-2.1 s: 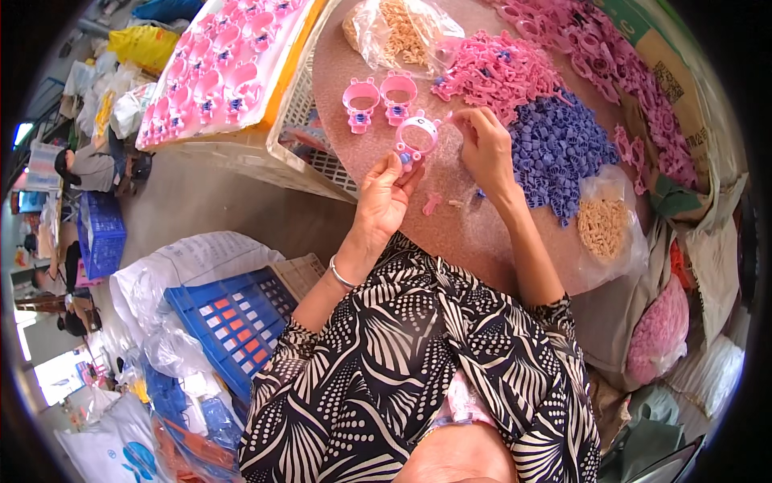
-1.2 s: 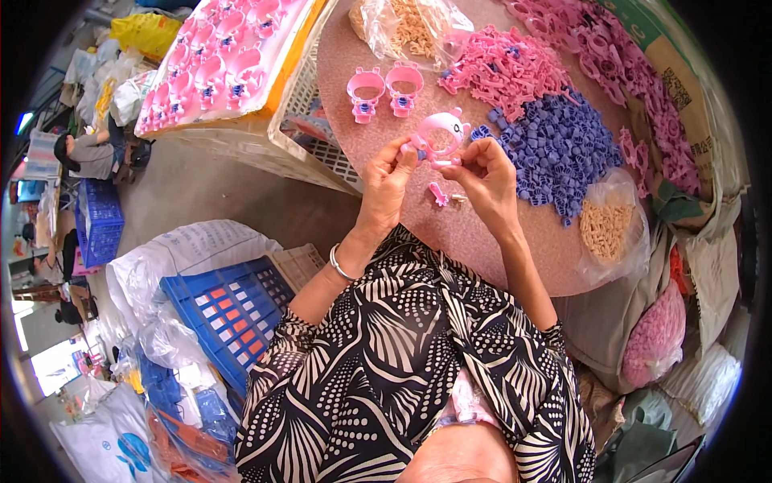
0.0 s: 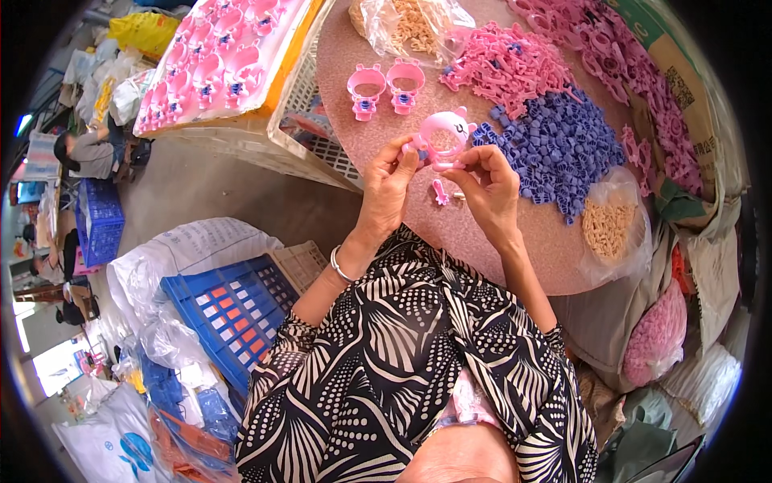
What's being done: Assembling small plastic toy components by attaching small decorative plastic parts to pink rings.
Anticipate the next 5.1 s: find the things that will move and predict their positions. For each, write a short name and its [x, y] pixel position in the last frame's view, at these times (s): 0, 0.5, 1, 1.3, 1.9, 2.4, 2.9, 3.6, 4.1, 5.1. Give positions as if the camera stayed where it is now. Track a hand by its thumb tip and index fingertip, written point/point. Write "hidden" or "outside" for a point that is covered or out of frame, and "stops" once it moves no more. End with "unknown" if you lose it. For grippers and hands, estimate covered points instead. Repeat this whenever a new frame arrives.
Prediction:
pink bear-shaped toy ring: [442, 138] [443, 148] [432, 145] [410, 135] [437, 150] [449, 158] [425, 148] [408, 125] outside hidden
small pink plastic toy limb: [440, 191] [440, 191] [440, 191] [441, 191] [437, 170] [444, 179] hidden hidden hidden hidden
left hand: [408, 149]/[418, 136] [423, 163]/[419, 148] [407, 151]/[416, 147] [382, 144]/[394, 148] [409, 156]/[418, 148] [428, 168]/[428, 157] [414, 173]/[414, 149] [391, 153]/[392, 130] [274, 3]/outside outside
right hand: [445, 169]/[463, 163] [445, 170]/[457, 164] [436, 176]/[448, 156] [435, 204]/[449, 180] [455, 168]/[456, 161] [454, 176]/[453, 168] [447, 178]/[457, 146] [515, 160]/[522, 142] [517, 170]/[520, 166] [545, 196]/[548, 186]

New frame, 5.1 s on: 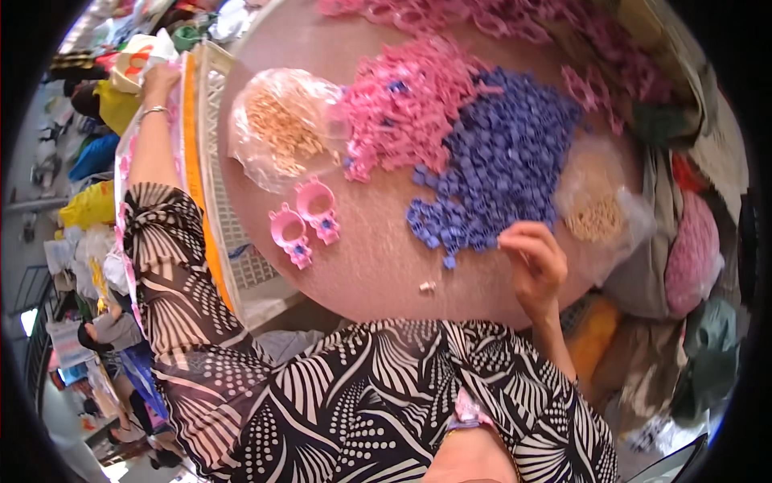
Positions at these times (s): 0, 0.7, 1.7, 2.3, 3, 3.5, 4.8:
pink bear-shaped toy ring: [317, 208] [317, 208] [374, 237] [381, 236] [381, 236] [383, 239] [402, 234]
small beige plastic peg: [427, 286] [427, 286] [427, 286] [428, 279] [428, 270] [415, 257] [407, 249]
left hand: [182, 66]/[173, 70] [232, 54]/[214, 30] [392, 267]/[375, 245] [399, 269]/[378, 248] [403, 269]/[381, 250] [406, 271]/[377, 249] [412, 266]/[386, 241]
right hand: [508, 245]/[506, 240] [524, 255]/[520, 248] [575, 227]/[577, 216] [432, 275]/[423, 269] [435, 271]/[422, 255] [428, 255]/[422, 249] [413, 246]/[411, 239]

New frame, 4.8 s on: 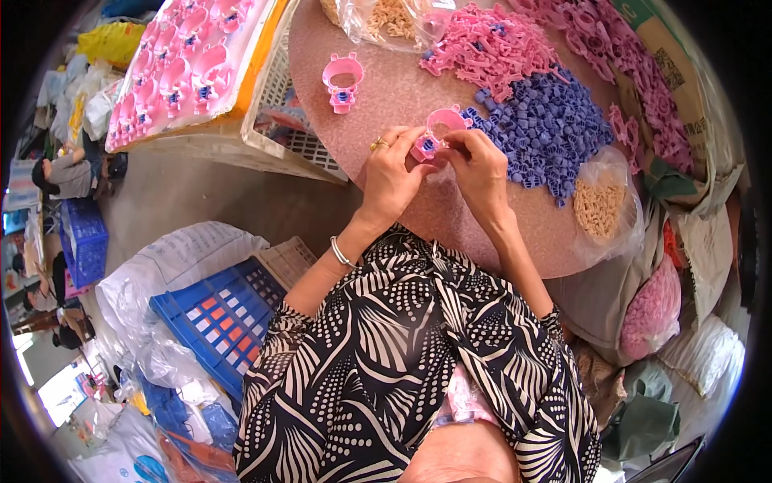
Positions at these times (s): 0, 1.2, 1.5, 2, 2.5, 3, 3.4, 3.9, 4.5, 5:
pink bear-shaped toy ring: [440, 132] [443, 126] [451, 130] [440, 136] [411, 110] [427, 126] [448, 134] [463, 138] [474, 153] [466, 150]
small beige plastic peg: [442, 144] hidden hidden hidden [419, 150] [466, 143] hidden hidden hidden hidden
left hand: [432, 169]/[426, 128] [426, 158]/[416, 138] [433, 165]/[418, 148] [434, 160]/[411, 144] [409, 143]/[386, 130] [417, 156]/[394, 134] [433, 168]/[421, 143] [440, 171]/[437, 155] [441, 176]/[440, 172] [439, 174]/[431, 165]
right hand: [447, 145]/[450, 137] [449, 148]/[469, 127] [442, 144]/[477, 136] [476, 143]/[479, 141] [431, 159]/[432, 150] [462, 150]/[465, 139] [473, 158]/[474, 156] [455, 165]/[467, 168] [453, 175]/[462, 185] [455, 171]/[471, 172]

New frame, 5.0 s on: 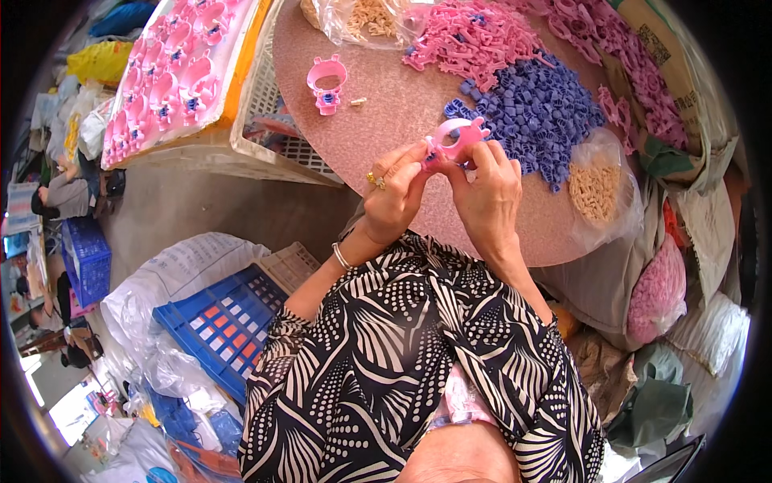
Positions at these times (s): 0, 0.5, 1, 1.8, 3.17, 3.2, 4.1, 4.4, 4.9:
pink bear-shaped toy ring: [454, 141] [450, 135] [448, 134] [423, 150] [436, 145] [436, 146] [434, 144] [443, 138] [429, 173]
left hand: [429, 168]/[419, 159] [427, 165]/[416, 150] [430, 168]/[418, 153] [412, 177]/[396, 149] [428, 177]/[408, 148] [427, 177]/[409, 148] [419, 177]/[421, 143] [420, 175]/[436, 152] [413, 195]/[425, 175]
right hand: [445, 163]/[461, 163] [444, 162]/[454, 156] [441, 152]/[450, 156] [433, 122]/[424, 107] [438, 156]/[435, 148] [438, 156]/[436, 148] [454, 120]/[454, 119] [461, 115]/[460, 116] [447, 150]/[446, 138]

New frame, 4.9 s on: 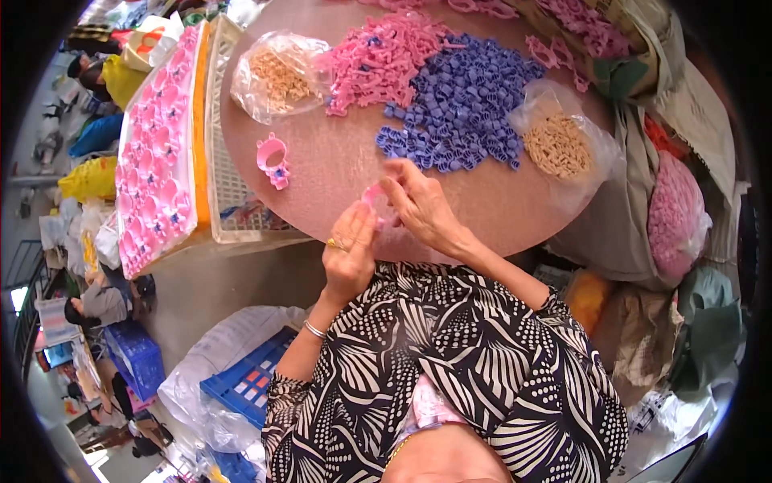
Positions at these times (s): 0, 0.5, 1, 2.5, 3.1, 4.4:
pink bear-shaped toy ring: [380, 205] [357, 178] [351, 181] [307, 181] [305, 179] [323, 175]
left hand: [374, 231]/[375, 210] [341, 199]/[350, 192] [335, 203]/[349, 197] [313, 203]/[307, 190] [312, 196]/[308, 183] [316, 197]/[321, 189]
right hand: [387, 178]/[386, 167] [398, 183]/[398, 169] [368, 198]/[373, 181] [315, 106]/[299, 99] [314, 101]/[298, 96] [378, 165]/[371, 158]

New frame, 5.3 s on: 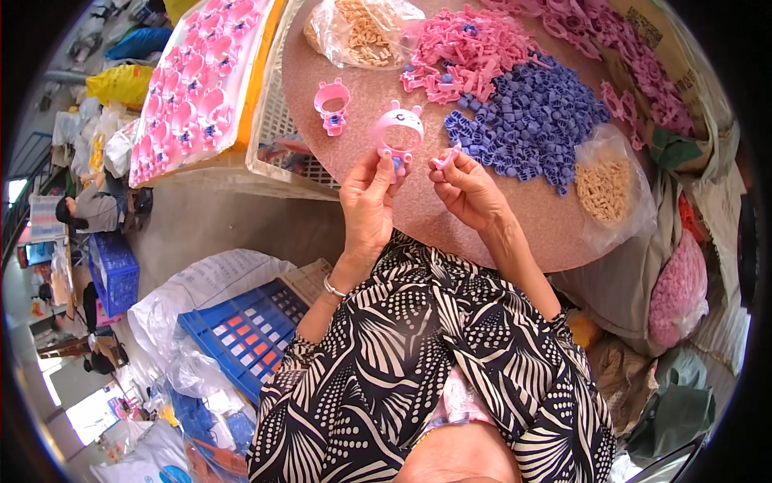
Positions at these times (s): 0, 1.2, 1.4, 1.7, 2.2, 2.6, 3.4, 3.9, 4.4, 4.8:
pink bear-shaped toy ring: [398, 136] [406, 142] [385, 134] [374, 128] [385, 124] [396, 129] [401, 139] [407, 139] [415, 154] [435, 143]
small pink plastic toy limb: [445, 157] [426, 158] [407, 147] hidden hidden hidden hidden hidden hidden hidden
small pink plastic toy limb: hidden hidden hidden hidden [418, 119] [413, 140] [408, 150] hidden hidden hidden
left hand: [385, 159]/[391, 150] [397, 167]/[394, 150] [373, 160]/[375, 148] [365, 151]/[366, 141] [379, 146]/[379, 134] [391, 153]/[387, 135] [396, 159]/[387, 139] [400, 163]/[393, 144] [415, 166]/[422, 155] [422, 164]/[428, 148]
right hand: [447, 159]/[444, 156] [414, 165]/[423, 162] [408, 156]/[415, 150] [442, 99]/[445, 89] [422, 117]/[410, 111] [398, 155]/[402, 129] [405, 158]/[407, 137] [411, 160]/[414, 137] [410, 114]/[399, 79] [457, 109]/[450, 72]

